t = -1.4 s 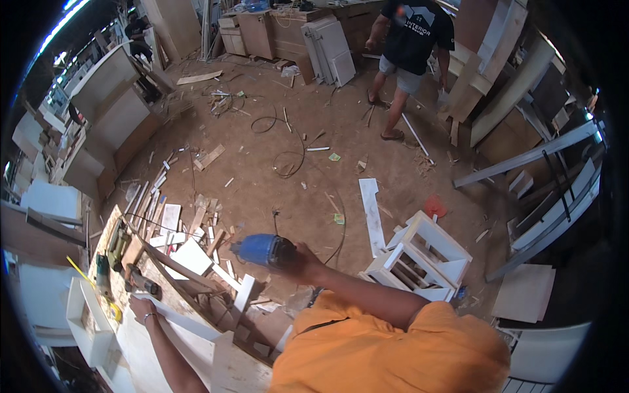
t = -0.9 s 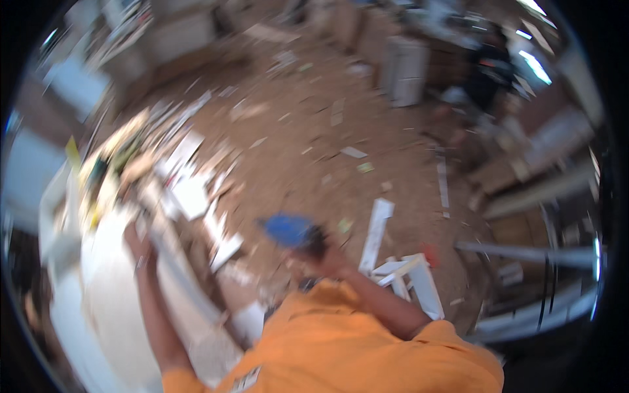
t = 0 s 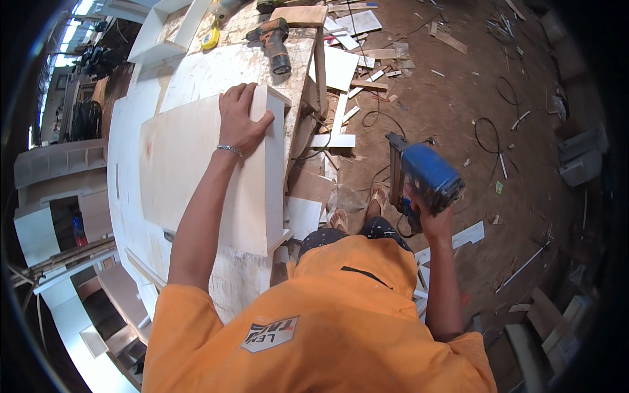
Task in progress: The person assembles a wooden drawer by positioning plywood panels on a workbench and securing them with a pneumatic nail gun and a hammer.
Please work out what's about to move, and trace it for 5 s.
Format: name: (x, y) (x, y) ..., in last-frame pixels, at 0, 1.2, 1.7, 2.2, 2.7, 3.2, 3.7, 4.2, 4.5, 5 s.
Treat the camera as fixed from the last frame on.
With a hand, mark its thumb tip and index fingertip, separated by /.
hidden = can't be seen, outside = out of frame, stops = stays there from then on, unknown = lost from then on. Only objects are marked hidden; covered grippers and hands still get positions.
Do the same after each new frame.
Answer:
blue pneumatic nail gun: (425, 179) (275, 63) (278, 67) (276, 81) (276, 111) (277, 143) (280, 175) (285, 211) (284, 234) (269, 205)
plywood drawer with white sides: (208, 169) (208, 172) (206, 175) (208, 178) (209, 184) (209, 188) (207, 191) (207, 194) (209, 197) (205, 193)
left hand: (270, 113)/(255, 85) (285, 113)/(261, 83) (278, 123)/(251, 96) (274, 191)/(261, 161) (230, 191)/(221, 172) (228, 189)/(221, 171) (229, 188)/(222, 170) (228, 188)/(221, 171) (228, 187)/(221, 170) (220, 204)/(209, 191)
right hand: (408, 188)/(415, 190) (281, 80)/(277, 62) (284, 82)/(278, 67) (285, 102)/(282, 85) (284, 132)/(280, 113) (285, 165)/(286, 148) (288, 199)/(286, 183) (293, 239)/(295, 223) (290, 263)/(290, 239) (270, 228)/(275, 204)

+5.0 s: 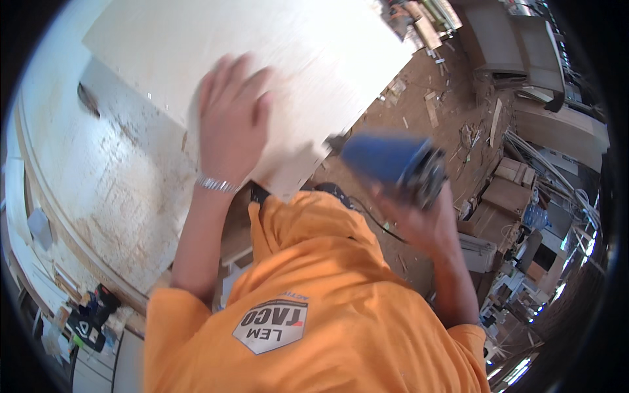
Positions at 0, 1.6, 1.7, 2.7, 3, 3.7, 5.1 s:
blue pneumatic nail gun: (391, 165) (398, 186) (398, 188) (404, 198) (406, 193) (409, 202) (397, 227)
plywood drawer with white sides: (251, 64) (336, 20) (339, 16) (377, 5) outside (321, 1) (359, 35)
left hand: (258, 95)/(261, 68) (357, 36)/(348, 24) (359, 34)/(351, 23) (376, 38)/(372, 21) (336, 19)/(348, 3) (311, 54)/(319, 42) (272, 127)/(263, 115)
right hand: (378, 187)/(386, 166) (393, 206)/(394, 196) (394, 206)/(395, 197) (395, 214)/(400, 201) (397, 208)/(403, 195) (402, 216)/(405, 205) (391, 240)/(394, 230)

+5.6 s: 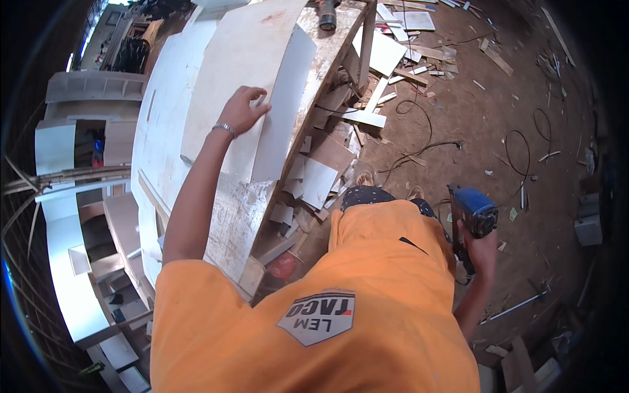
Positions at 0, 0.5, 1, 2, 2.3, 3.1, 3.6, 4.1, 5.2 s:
blue pneumatic nail gun: (472, 214) (386, 182) (277, 178) (266, 162) (276, 145) (271, 130) (268, 166) (282, 96) (299, 65)
plywood drawer with white sides: (246, 88) (236, 116) (235, 122) (233, 126) (232, 125) (231, 124) (233, 124) (235, 112) (243, 99)
left hand: (268, 106)/(263, 94) (255, 177)/(246, 160) (251, 121)/(242, 106) (247, 122)/(241, 108) unknown
right hand: (459, 224)/(468, 214) (380, 203)/(394, 198) (270, 204)/(281, 188) (261, 186)/(268, 166) (274, 170)/(277, 155) (269, 155)/(273, 141) (263, 191)/(267, 170) (281, 120)/(283, 109) (296, 88)/(300, 78)

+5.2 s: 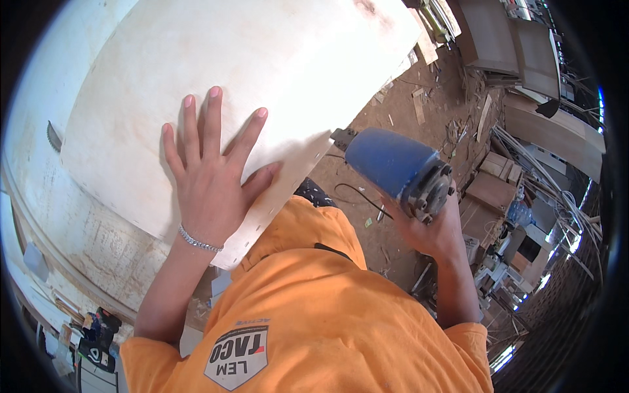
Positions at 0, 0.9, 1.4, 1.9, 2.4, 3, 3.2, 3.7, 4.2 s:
blue pneumatic nail gun: (398, 172) (421, 127) (462, 114) (435, 115) (439, 85) (429, 98) (456, 87) (471, 85) hidden
plywood drawer with white sides: (231, 103) (240, 83) (239, 58) (248, 44) (247, 67) (251, 68) (255, 56) (230, 44) (244, 50)
left hand: (271, 164)/(261, 112) (267, 168)/(252, 117) (257, 162)/(240, 109) (327, 110)/(343, 84) (341, 116)/(359, 90) (358, 117)/(356, 53) (347, 117)/(357, 72) (330, 122)/(348, 90) (208, 288)/(122, 291)
right hand: (385, 209)/(390, 191) (418, 161)/(419, 142) (452, 129)/(453, 118) (431, 133)/(427, 129) (437, 105)/(434, 91) (426, 122)/(426, 107) (447, 102)/(446, 94) (467, 119)/(460, 100) (81, 382)/(38, 296)

